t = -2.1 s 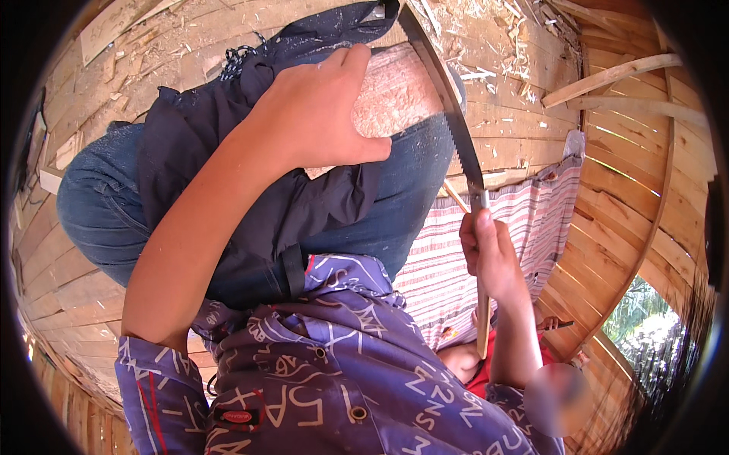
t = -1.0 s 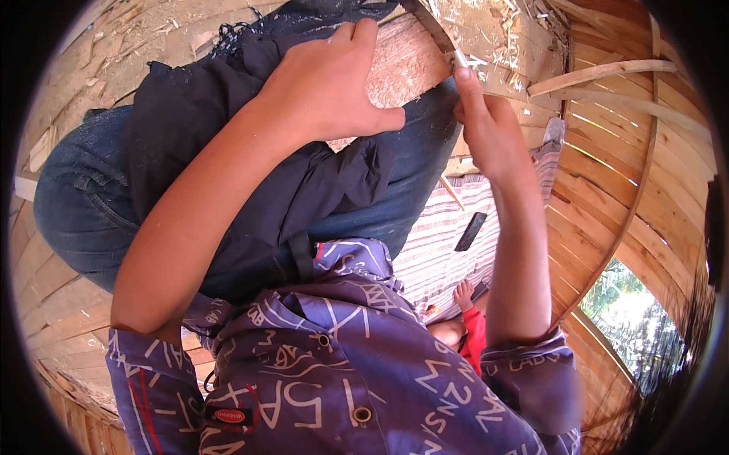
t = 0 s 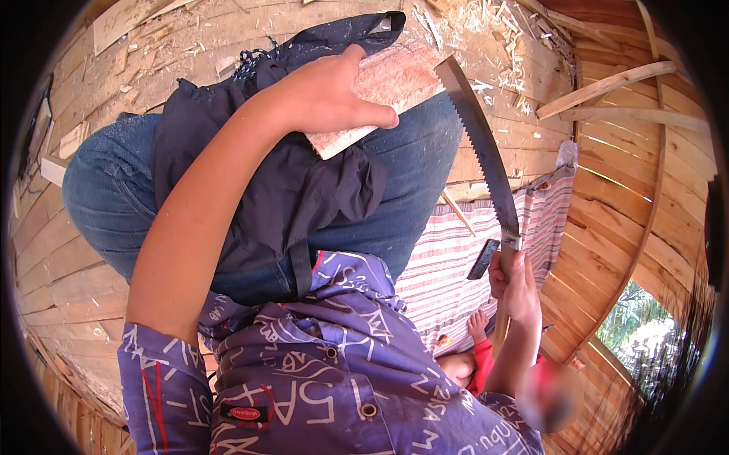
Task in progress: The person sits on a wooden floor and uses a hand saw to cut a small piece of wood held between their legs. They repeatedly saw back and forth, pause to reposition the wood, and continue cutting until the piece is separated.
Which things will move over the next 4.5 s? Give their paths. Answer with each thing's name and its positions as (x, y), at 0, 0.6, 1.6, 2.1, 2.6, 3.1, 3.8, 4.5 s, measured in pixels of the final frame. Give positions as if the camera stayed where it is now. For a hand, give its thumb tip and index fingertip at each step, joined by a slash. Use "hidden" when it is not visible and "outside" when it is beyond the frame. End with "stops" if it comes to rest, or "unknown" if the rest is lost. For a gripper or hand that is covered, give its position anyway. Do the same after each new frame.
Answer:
hand saw with wooden handle: (502, 199) (502, 208) (503, 208) (510, 217) (527, 205) (464, 101) (503, 113) (494, 198)
left hand: (379, 116)/(357, 60) (379, 115)/(357, 58) (380, 115)/(358, 61) (380, 122)/(356, 55) (381, 123)/(361, 60) (388, 120)/(362, 59) (381, 101)/(360, 66) (377, 105)/(354, 63)
right hand: (521, 248)/(498, 283) (520, 257)/(497, 284) (518, 257)/(492, 286) (524, 266)/(507, 277) (545, 250)/(529, 275) (470, 112)/(489, 165) (516, 142)/(494, 189) (513, 236)/(490, 271)

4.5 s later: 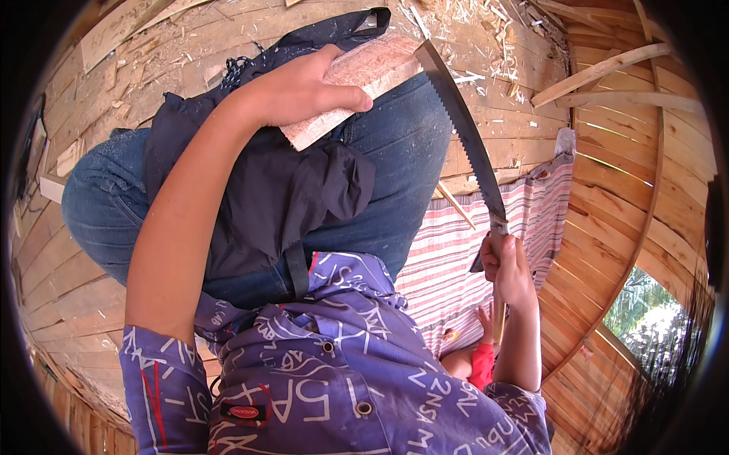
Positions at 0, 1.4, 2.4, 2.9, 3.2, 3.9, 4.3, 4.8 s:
hand saw with wooden handle: (490, 191) (439, 76) (489, 169) (485, 177) (486, 182) (485, 125) (429, 65) (443, 62)
small wood block: (355, 84) (369, 89) (360, 84) (353, 84) (355, 85) (363, 85) (364, 88) (370, 82)
right hand: (510, 229)/(489, 265) (449, 80)/(463, 136) (508, 206)/(487, 247) (505, 221)/(484, 255) (504, 227)/(487, 262) (498, 146)/(504, 207) (438, 71)/(478, 129) (460, 79)/(462, 137)

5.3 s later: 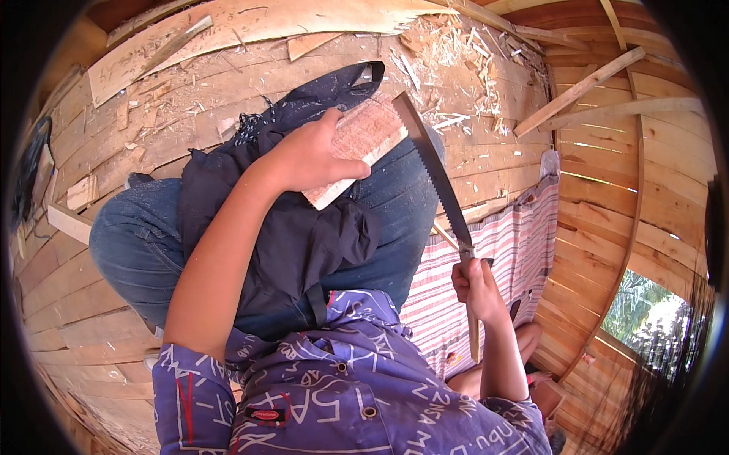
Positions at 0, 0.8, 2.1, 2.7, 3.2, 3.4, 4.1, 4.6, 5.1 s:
hand saw with wooden handle: (453, 214) (461, 216) (433, 127) (472, 179) (456, 205) (456, 208) (469, 170) (413, 114) (423, 140)
right hand: (476, 255)/(464, 285) (476, 251)/(468, 282) (442, 138)/(447, 184) (478, 206)/(464, 246) (473, 236)/(462, 274) (470, 239)/(463, 275) (484, 194)/(508, 242) (420, 119)/(457, 162) (442, 155)/(437, 200)

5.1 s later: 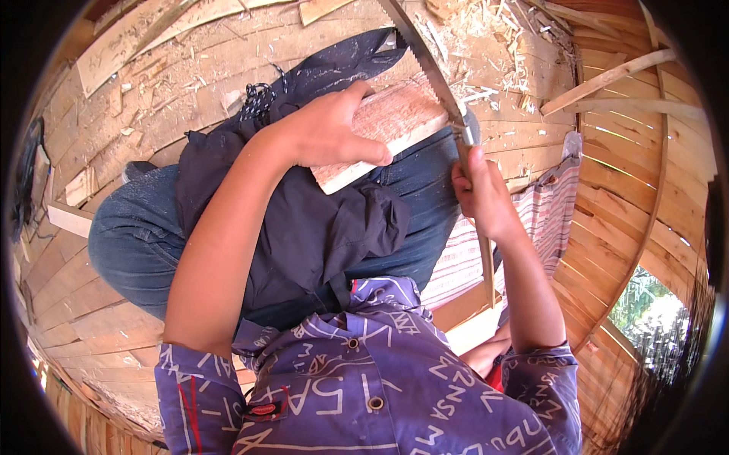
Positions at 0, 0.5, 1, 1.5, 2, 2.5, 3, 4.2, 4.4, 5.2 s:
hand saw with wooden handle: (458, 119) (502, 179) (483, 194) (483, 196) (501, 167) (488, 146) (450, 101) (473, 184) (471, 186) (475, 191)
small wood block: (384, 129) (382, 118) (379, 117) (379, 123) (383, 123) (375, 119) stops
left hand: (384, 157)/(366, 91) (377, 151)/(359, 93) (378, 152)/(354, 88) (375, 156)/(352, 84) (378, 142)/(359, 93) (380, 144)/(351, 99) (380, 145)/(353, 96) (392, 158)/(343, 93) stops
right hand: (479, 141)/(467, 186) (515, 214)/(496, 251) (500, 229)/(486, 262) (495, 237)/(482, 264) (512, 180)/(520, 241) (506, 153)/(532, 218) (454, 105)/(475, 161) (493, 220)/(479, 252) (491, 219)/(477, 252) (494, 229)/(478, 256)

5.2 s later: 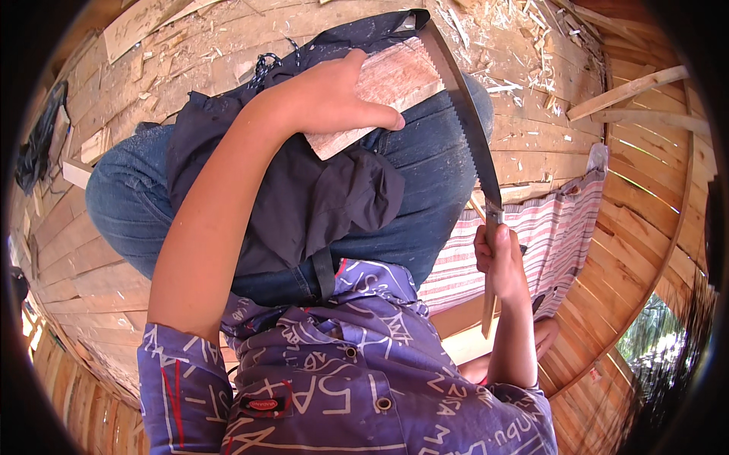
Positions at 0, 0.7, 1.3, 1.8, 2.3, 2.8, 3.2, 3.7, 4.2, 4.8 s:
hand saw with wooden handle: (487, 180) (488, 183) (501, 151) (487, 127) (486, 143) (478, 113) (465, 89) (489, 131) (467, 151) (466, 160)
small wood block: (378, 91) (377, 93) (383, 88) (393, 95) (396, 103) (384, 92) (369, 76) (381, 92) (378, 92) (374, 92)
left hand: (394, 126)/(351, 70) (391, 127)/(352, 71) (383, 113)/(353, 67) (390, 117)/(355, 67) (390, 132)/(366, 68) (388, 114)/(351, 64) (385, 106)/(357, 71) (381, 133)/(350, 67) (384, 129)/(347, 49) (388, 129)/(344, 56)
right hand: (506, 222)/(487, 254) (503, 224)/(487, 258) (519, 182)/(520, 240) (498, 146)/(505, 200) (500, 189)/(494, 234) (487, 140)/(482, 191) (472, 106)/(470, 161) (494, 165)/(470, 195) (463, 203)/(471, 186) (469, 212)/(479, 190)

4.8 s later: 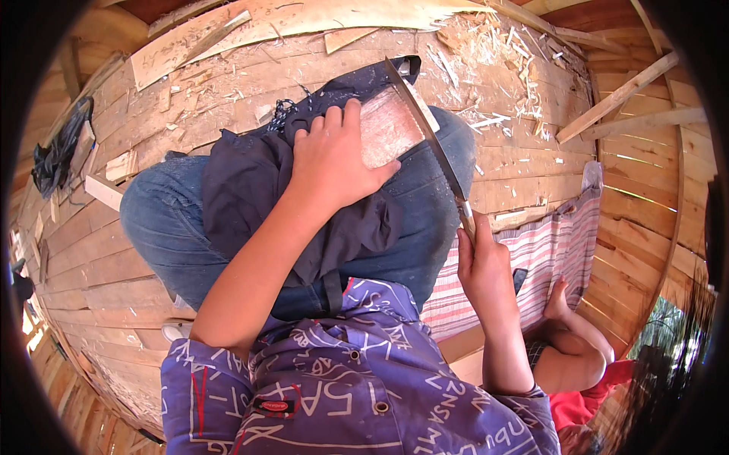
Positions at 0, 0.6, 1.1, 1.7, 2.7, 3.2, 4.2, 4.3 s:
hand saw with wooden handle: (456, 188) (452, 186) (445, 179) (325, 191) (173, 141) (174, 133) (134, 242) (141, 234)
small wood block: (376, 134) (381, 138) (360, 130) (170, 181) (140, 157) (148, 160) (114, 285) (123, 281)
left hand: (388, 165)/(350, 104) (390, 168)/(354, 107) (376, 162)/(326, 100) (212, 215)/(130, 157) (158, 174)/(118, 155) (162, 170)/(133, 162) (124, 327)/(116, 323) (166, 308)/(157, 300)
right hand: (460, 233)/(469, 213) (460, 232)/(468, 215) (451, 235)/(460, 218) (360, 271)/(363, 249) (207, 166)/(216, 151) (196, 148)/(204, 134) (165, 266)/(167, 254) (171, 262)/(176, 252)

